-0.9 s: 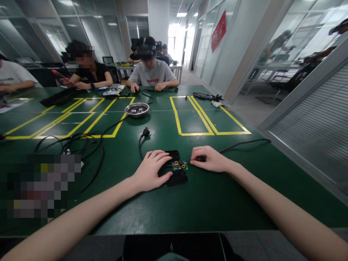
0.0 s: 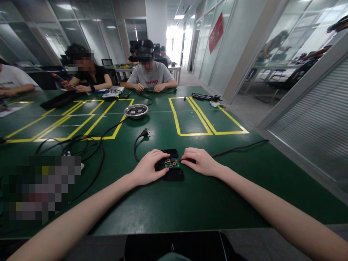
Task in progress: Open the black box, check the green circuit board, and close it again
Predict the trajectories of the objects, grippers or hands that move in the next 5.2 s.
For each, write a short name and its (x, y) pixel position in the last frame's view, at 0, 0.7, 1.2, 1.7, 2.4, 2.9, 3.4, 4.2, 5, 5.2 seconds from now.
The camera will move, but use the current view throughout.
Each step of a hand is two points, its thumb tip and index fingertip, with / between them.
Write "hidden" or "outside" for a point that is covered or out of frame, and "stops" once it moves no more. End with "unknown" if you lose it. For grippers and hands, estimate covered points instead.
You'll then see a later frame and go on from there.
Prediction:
black plastic box base: (173, 175) (173, 175) (173, 175) (173, 175) (173, 175) (173, 175) (173, 175) (174, 167) stops
left hand: (167, 169)/(171, 158) (167, 166)/(171, 157) (166, 163)/(169, 155) (167, 166)/(170, 157) (161, 162)/(160, 161) (159, 162)/(158, 167) (161, 166)/(156, 172) (162, 165)/(160, 170) (166, 174)/(167, 160) (166, 174)/(168, 158)
right hand: (181, 161)/(182, 164) (180, 159)/(181, 162) (180, 160)/(181, 162) (180, 159)/(181, 161) (181, 156)/(181, 158) (186, 163)/(183, 164) (185, 167)/(183, 167) (183, 161)/(182, 163) (181, 159)/(177, 158) (183, 160)/(176, 151)

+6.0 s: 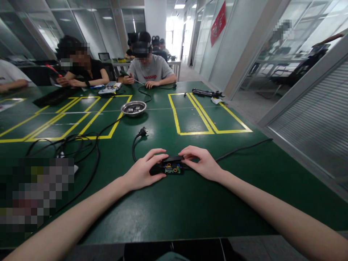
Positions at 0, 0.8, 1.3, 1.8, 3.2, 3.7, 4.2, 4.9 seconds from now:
black plastic box lid: (172, 159) (173, 163) (173, 165) (172, 165) (174, 167) (172, 167) (173, 168) (175, 167)
left hand: (163, 174)/(169, 157) (164, 174)/(169, 161) (165, 174)/(168, 164) (166, 174)/(165, 165) (172, 173)/(172, 164) (172, 170)/(168, 170) (174, 175)/(166, 168) (174, 174)/(168, 167)
right hand: (182, 160)/(178, 158) (183, 163)/(179, 164) (186, 168)/(182, 169) (183, 175)/(177, 165) (174, 174)/(175, 165) (181, 171)/(174, 166) (178, 174)/(173, 166) (176, 174)/(175, 167)

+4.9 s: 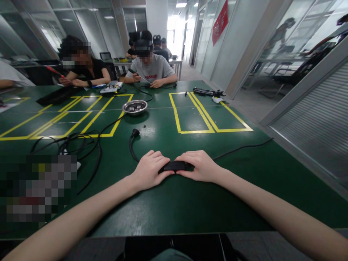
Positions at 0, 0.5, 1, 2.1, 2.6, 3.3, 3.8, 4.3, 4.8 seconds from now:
black plastic box lid: (175, 165) (173, 167) (180, 153) hidden (237, 127) (238, 126) (220, 134) (199, 144) (173, 155)
black plastic box base: (175, 168) (173, 171) (180, 158) hidden (237, 130) (237, 131) (234, 134) (227, 134) (179, 182)
green circuit board with black power cord: hidden hidden hidden hidden hidden (238, 127) (238, 126) (228, 130) (181, 168)
left hand: (174, 172)/(169, 165) (176, 175)/(169, 167) (169, 165)/(170, 149) (167, 168)/(173, 161) (168, 169)/(173, 162) (168, 169)/(173, 165) (168, 170)/(171, 169) (168, 169)/(171, 169) (168, 170)/(173, 162)
right hand: (176, 172)/(175, 165) (174, 174)/(172, 166) (181, 160)/(171, 149) unknown

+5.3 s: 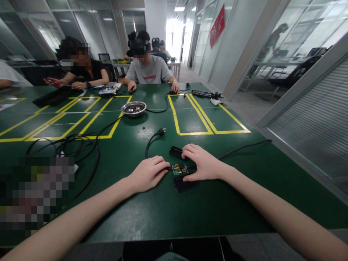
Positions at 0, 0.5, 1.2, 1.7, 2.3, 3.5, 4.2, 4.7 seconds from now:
black plastic box base: (184, 183) (181, 181) (179, 178) (179, 177) (179, 176) (177, 171) stops
green circuit board with black power cord: (181, 170) (180, 169) (178, 164) (178, 163) (178, 163) (177, 167) stops
left hand: (167, 171)/(170, 169) (166, 170)/(170, 167) (165, 165)/(170, 161) (165, 165)/(171, 161) (165, 164)/(170, 161) (163, 168)/(163, 170) stops
right hand: (182, 181)/(182, 162) (178, 179)/(180, 166) (174, 175)/(174, 159) (174, 174)/(170, 160) (176, 173)/(169, 156) (189, 164)/(189, 168) (188, 164)/(191, 169) (187, 164)/(195, 170)

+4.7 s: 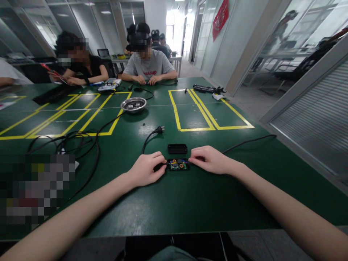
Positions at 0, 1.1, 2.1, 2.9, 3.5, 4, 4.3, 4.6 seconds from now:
black plastic box lid: (177, 149) (177, 148) (175, 148) (176, 149) (176, 150) (175, 155) stops
black plastic box base: (178, 167) (179, 167) (176, 160) stops
green circuit board with black power cord: (178, 165) (178, 164) (176, 158) (177, 158) (177, 158) hidden hidden hidden
left hand: (165, 166)/(165, 167) (165, 165)/(166, 166) (166, 162)/(168, 152) (164, 162)/(170, 144) (164, 162)/(169, 150) (164, 162)/(167, 156) (164, 162)/(167, 158) (165, 163)/(166, 161)
right hand: (188, 160)/(196, 166) (186, 154)/(188, 156) (184, 150)/(182, 144) (184, 150)/(182, 145) (184, 151)/(183, 149) (184, 160)/(183, 157) stops

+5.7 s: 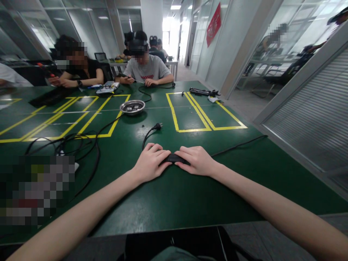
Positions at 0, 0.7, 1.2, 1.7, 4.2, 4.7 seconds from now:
black plastic box lid: (175, 157) (171, 160) (173, 159) (175, 160) (237, 123) (237, 126)
black plastic box base: (175, 160) (171, 165) (173, 163) (175, 164) (236, 126) (233, 131)
left hand: (171, 162)/(172, 155) (174, 165)/(173, 162) (172, 167)/(172, 158) (174, 166)/(173, 161) (170, 169)/(178, 162) (170, 169)/(178, 163)
right hand: (175, 163)/(174, 157) (179, 164)/(174, 165) (177, 166)/(175, 159) (175, 170)/(171, 157) (230, 125)/(238, 124) (239, 125)/(238, 126)

